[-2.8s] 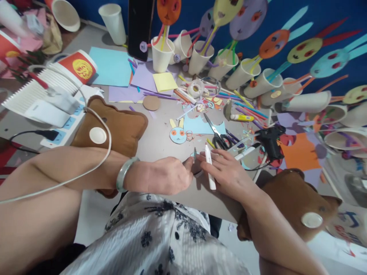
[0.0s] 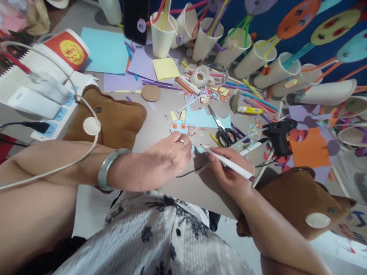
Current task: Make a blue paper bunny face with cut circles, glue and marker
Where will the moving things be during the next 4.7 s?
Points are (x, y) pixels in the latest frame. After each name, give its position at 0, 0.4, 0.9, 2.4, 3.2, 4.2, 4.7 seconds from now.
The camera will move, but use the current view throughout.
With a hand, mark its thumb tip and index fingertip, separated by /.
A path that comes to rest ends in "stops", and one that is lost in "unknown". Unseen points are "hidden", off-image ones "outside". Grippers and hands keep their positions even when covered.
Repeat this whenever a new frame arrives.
white marker: (228, 163) (229, 164) (223, 165) (216, 165) stops
left hand: (177, 155)/(180, 150) (174, 179)/(192, 153) (175, 180)/(191, 157) (174, 179)/(191, 159) (172, 178)/(190, 155) stops
right hand: (210, 155)/(209, 150) (209, 156)/(212, 152) (205, 156)/(208, 155) (199, 154)/(201, 158) (199, 154)/(202, 158) stops

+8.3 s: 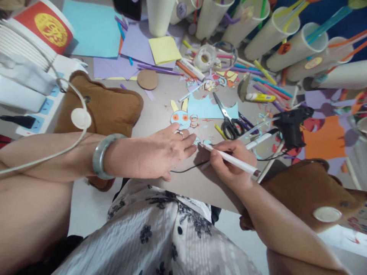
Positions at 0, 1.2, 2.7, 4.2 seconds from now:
white marker: (229, 159) (226, 159) (240, 152) (243, 162)
left hand: (172, 174)/(195, 154) (173, 174)/(194, 154) (172, 173)/(192, 148) (176, 181)/(203, 151)
right hand: (210, 149)/(214, 151) (208, 150)/(212, 152) (222, 143)/(224, 137) (224, 151)/(221, 141)

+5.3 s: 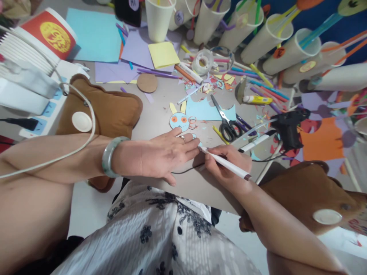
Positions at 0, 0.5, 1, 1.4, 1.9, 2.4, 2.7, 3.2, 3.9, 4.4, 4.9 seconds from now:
white marker: (224, 163) (223, 163) (224, 163) (224, 164) (226, 164) (225, 164) (224, 163) (226, 164) (225, 164) (234, 164) (226, 163)
right hand: (206, 152)/(208, 154) (205, 152)/(207, 155) (206, 152)/(210, 156) (207, 152)/(211, 156) (207, 153)/(211, 155) (206, 152)/(210, 155) (207, 151)/(211, 155) (209, 152)/(212, 156) (210, 153)/(213, 158) (212, 152)/(217, 153) (207, 154)/(209, 154)

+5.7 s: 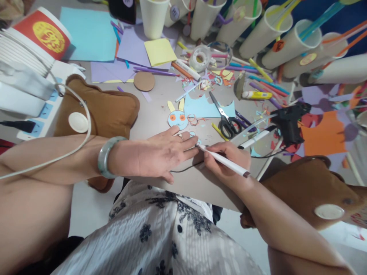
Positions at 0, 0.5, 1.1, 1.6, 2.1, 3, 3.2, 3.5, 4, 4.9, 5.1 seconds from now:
white marker: (223, 160) (225, 161) (226, 162) (227, 163) (230, 161) (228, 161) (227, 160) (227, 162) (227, 163) (261, 156) (265, 149)
left hand: (175, 177)/(200, 154) (175, 178)/(199, 154) (175, 178)/(198, 154) (174, 177)/(198, 152) (174, 177)/(199, 152) (175, 177)/(196, 152) (174, 177)/(196, 151) (174, 177)/(196, 154) (175, 177)/(197, 153) (196, 138)/(192, 128) (190, 135)/(188, 130)
right hand: (205, 151)/(207, 153) (206, 152)/(208, 155) (207, 152)/(211, 156) (208, 153)/(212, 155) (211, 152)/(215, 153) (210, 151)/(213, 154) (210, 151)/(213, 154) (209, 153)/(212, 154) (208, 153)/(211, 156) (242, 143)/(244, 135) (253, 136)/(254, 131)

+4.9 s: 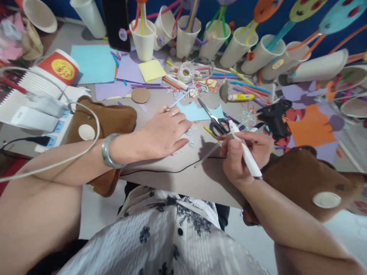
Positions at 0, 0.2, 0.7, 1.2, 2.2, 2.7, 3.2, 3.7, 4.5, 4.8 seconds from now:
white marker: (245, 149) (247, 143) (243, 141) (242, 142) (236, 143) (235, 143) stops
left hand: (189, 139)/(185, 131) (184, 137)/(182, 133) (182, 144)/(180, 136) (181, 153)/(181, 141) (181, 162)/(182, 143) stops
right hand: (228, 139)/(229, 132) (235, 132)/(237, 129) (230, 131)/(232, 130) (228, 132)/(230, 132) (217, 136)/(224, 131) (219, 137)/(223, 133) (218, 136)/(222, 131) (211, 138)/(221, 133) (213, 138)/(221, 132) (210, 138)/(219, 133)

